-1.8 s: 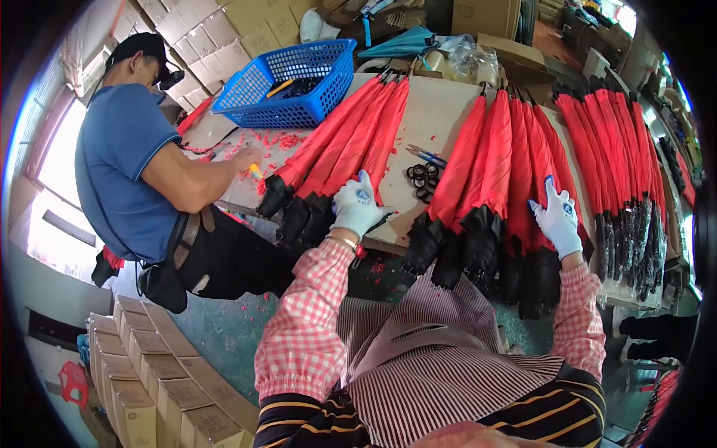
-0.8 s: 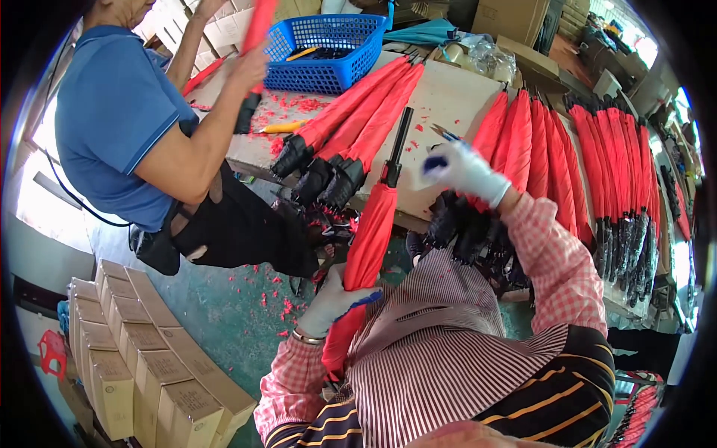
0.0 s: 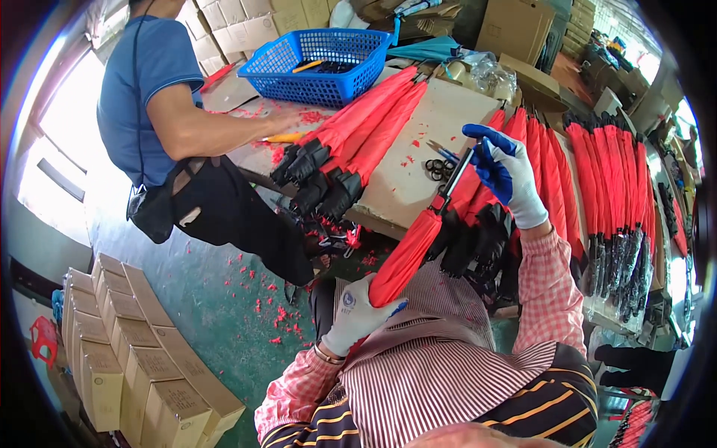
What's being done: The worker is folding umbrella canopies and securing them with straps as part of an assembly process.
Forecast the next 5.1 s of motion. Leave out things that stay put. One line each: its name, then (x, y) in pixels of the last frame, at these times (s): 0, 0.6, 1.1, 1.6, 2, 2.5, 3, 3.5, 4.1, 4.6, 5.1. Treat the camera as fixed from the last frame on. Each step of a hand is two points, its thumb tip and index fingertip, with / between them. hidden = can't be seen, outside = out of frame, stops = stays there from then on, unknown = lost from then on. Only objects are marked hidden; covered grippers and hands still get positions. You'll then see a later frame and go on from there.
red folded umbrella with black trim: (403, 260) (427, 269) (427, 270) (421, 273) (420, 288) (422, 281) (431, 280) (434, 284) (433, 277) (432, 292) (448, 282)
small black ring: (483, 146) (504, 168) (488, 188) (462, 216) (468, 231) (466, 225) (474, 225) (481, 234) (479, 225) (483, 243) (498, 229)
left hand: (403, 308)/(385, 284) (426, 319)/(405, 297) (421, 318)/(400, 296) (417, 318)/(395, 298) (414, 342)/(417, 323) (420, 322)/(403, 298) (426, 326)/(409, 297) (429, 335)/(403, 298) (429, 326)/(408, 295) (408, 351)/(408, 318) (428, 331)/(409, 310)
right hand: (484, 148)/(468, 141) (514, 179)/(498, 164) (499, 198)/(491, 173) (464, 231)/(451, 212) (465, 255)/(458, 244) (468, 247)/(458, 195) (473, 253)/(468, 197) (479, 264)/(473, 198) (470, 254)/(468, 200) (498, 271)/(480, 196) (497, 252)/(495, 197)

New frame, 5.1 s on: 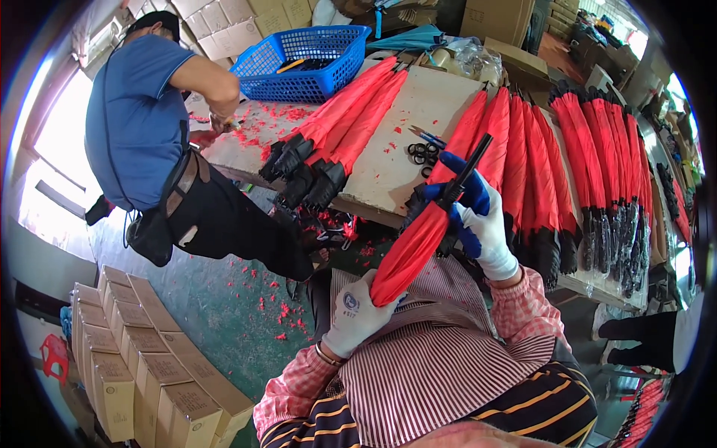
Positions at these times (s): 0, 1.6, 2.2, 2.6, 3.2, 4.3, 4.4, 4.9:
red folded umbrella with black trim: (361, 134) (342, 158) (364, 239) (389, 243) (413, 245) stops
small black ring: hidden hidden (458, 102) (455, 124) (468, 164) (468, 180) (467, 183) (471, 178)
left hand: (401, 306)/(382, 286) (319, 203)/(328, 194) (355, 305)/(335, 275) (379, 320)/(354, 285) (382, 323)/(394, 302) (392, 318)/(366, 283) (394, 323)/(372, 286) (393, 318)/(365, 286)
right hand: (448, 215)/(449, 165) (413, 163)/(415, 159) (465, 105)/(453, 97) (469, 132)/(446, 130) (482, 187)/(448, 179) (473, 214)/(451, 154) (468, 209)/(452, 155) (459, 207)/(454, 154)

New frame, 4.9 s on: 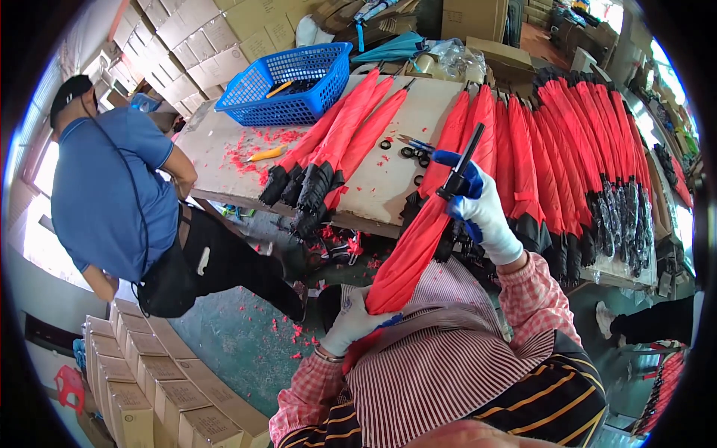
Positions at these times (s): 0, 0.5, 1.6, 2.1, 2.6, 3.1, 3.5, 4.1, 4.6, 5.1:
red folded umbrella with black trim: (410, 252) (423, 263) (482, 139) (482, 162) hidden hidden hidden hidden hidden hidden
red folded umbrella with black trim: (339, 137) (339, 137) (339, 137) (314, 141) (347, 248) (317, 245) (305, 250) (313, 295) (339, 274) (329, 290)
small black ring: (454, 185) (472, 199) hidden hidden hidden hidden hidden hidden hidden hidden
small black ring: hidden hidden hidden hidden hidden (368, 143) (331, 124) (324, 191) (365, 181) (351, 197)
left hand: (398, 327)/(369, 299) (398, 338)/(382, 307) (435, 150)/(412, 117) (318, 171)/(301, 157) (325, 323)/(329, 282) (332, 285)/(324, 267) (325, 285)/(318, 272) (337, 336)/(349, 307) (361, 315)/(344, 296) (358, 328)/(354, 303)
right hand: (444, 215)/(437, 163) (476, 222)/(456, 164) (472, 172)/(501, 145) (474, 160)/(484, 142) (354, 207)/(352, 201) (370, 153)/(375, 150) (332, 123)/(327, 118) (338, 208)/(315, 204) (369, 202)/(365, 191) (357, 210)/(340, 173)

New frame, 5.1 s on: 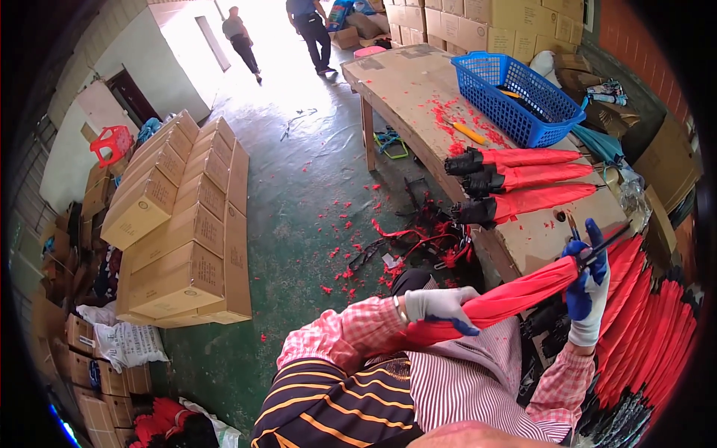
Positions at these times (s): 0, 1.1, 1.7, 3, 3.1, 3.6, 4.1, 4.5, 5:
red folded umbrella with black trim: (510, 298) (511, 299) (527, 302) (543, 339) (538, 339) (547, 325) (554, 327) (613, 292) (639, 349)
small black ring: (585, 256) (579, 265) (592, 276) (607, 319) (605, 319) (609, 305) (618, 309) hidden hidden
left hand: (481, 338)/(487, 316) (482, 339)/(491, 315) (490, 343)/(494, 321) (498, 353)/(514, 332) (488, 347)/(503, 338) (501, 351)/(502, 321) (498, 364)/(502, 335) (630, 278)/(620, 280) (547, 231)/(548, 199)
right hand: (587, 270)/(586, 233) (578, 282)/(588, 242) (580, 291)/(594, 259) (601, 326)/(616, 300) (600, 326)/(615, 299) (602, 314)/(614, 291) (611, 317)/(622, 297) (576, 330)/(600, 305) (632, 359)/(647, 359)

